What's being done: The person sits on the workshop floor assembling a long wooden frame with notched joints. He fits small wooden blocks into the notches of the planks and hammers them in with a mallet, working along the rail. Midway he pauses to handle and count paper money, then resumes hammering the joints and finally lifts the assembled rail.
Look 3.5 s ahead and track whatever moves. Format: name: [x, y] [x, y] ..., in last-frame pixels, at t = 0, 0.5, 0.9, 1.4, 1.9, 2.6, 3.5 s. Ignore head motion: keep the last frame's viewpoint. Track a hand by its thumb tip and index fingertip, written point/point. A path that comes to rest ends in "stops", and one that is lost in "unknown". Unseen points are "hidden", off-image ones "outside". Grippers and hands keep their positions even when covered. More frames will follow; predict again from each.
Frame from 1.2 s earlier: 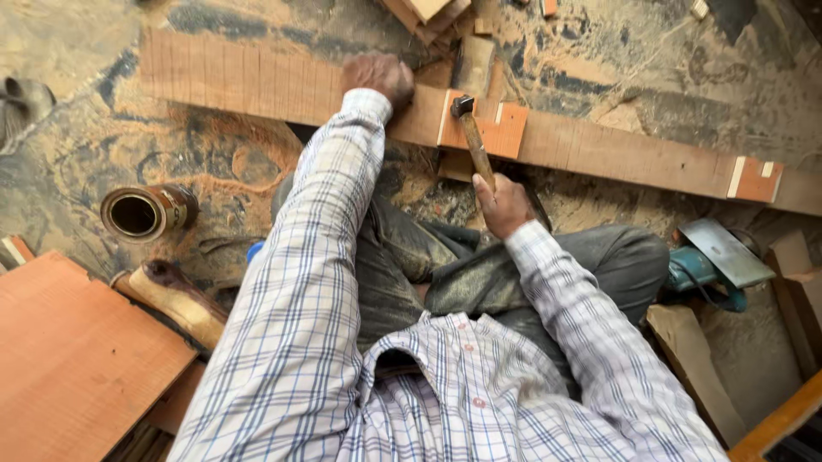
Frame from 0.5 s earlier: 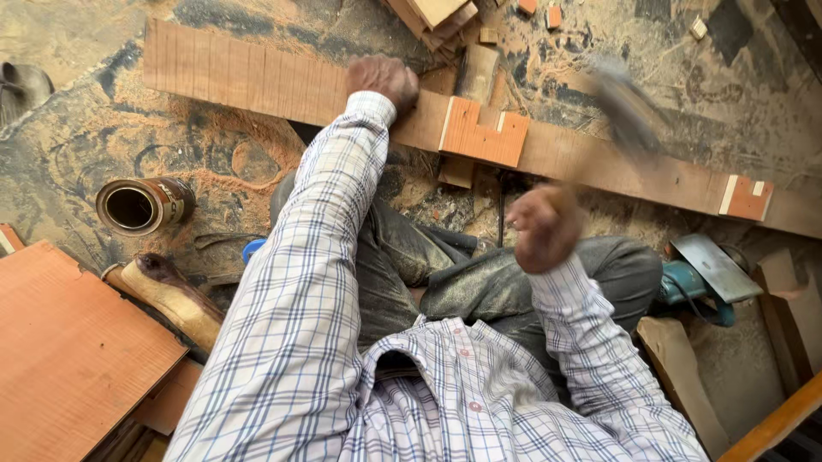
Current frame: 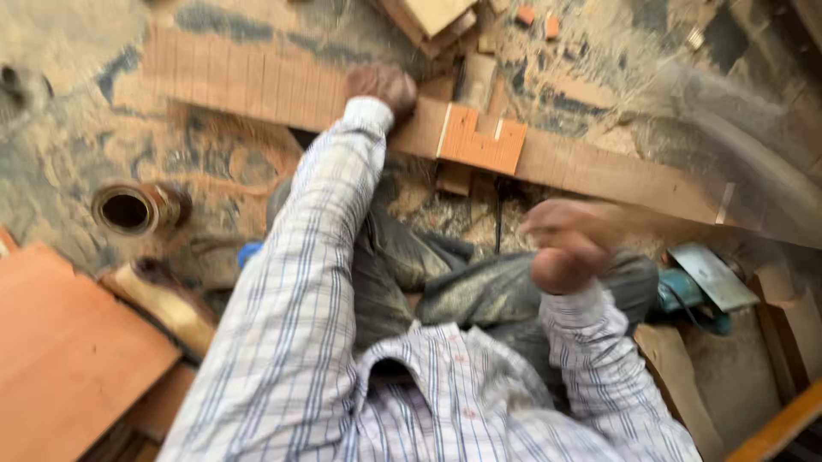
claw hammer with wooden handle: [655, 218] [644, 201] [494, 161] [623, 220] [609, 218] [433, 239] [462, 213]
long wooden rail with notched blocks: [496, 144] [495, 145] [498, 147] [496, 147] [497, 143] [500, 155] [493, 174]
left hand: [405, 80]/[392, 95] [406, 78]/[395, 90] [413, 70]/[393, 84] [417, 74]/[389, 87] [418, 70]/[391, 86] [405, 85]/[392, 100] [399, 164]/[376, 146]
right hand: [546, 240]/[537, 240] [557, 227]/[537, 232] [494, 212]/[495, 230] [536, 241]/[519, 236] [529, 215]/[520, 219] [444, 266]/[458, 266] [568, 184]/[582, 190]

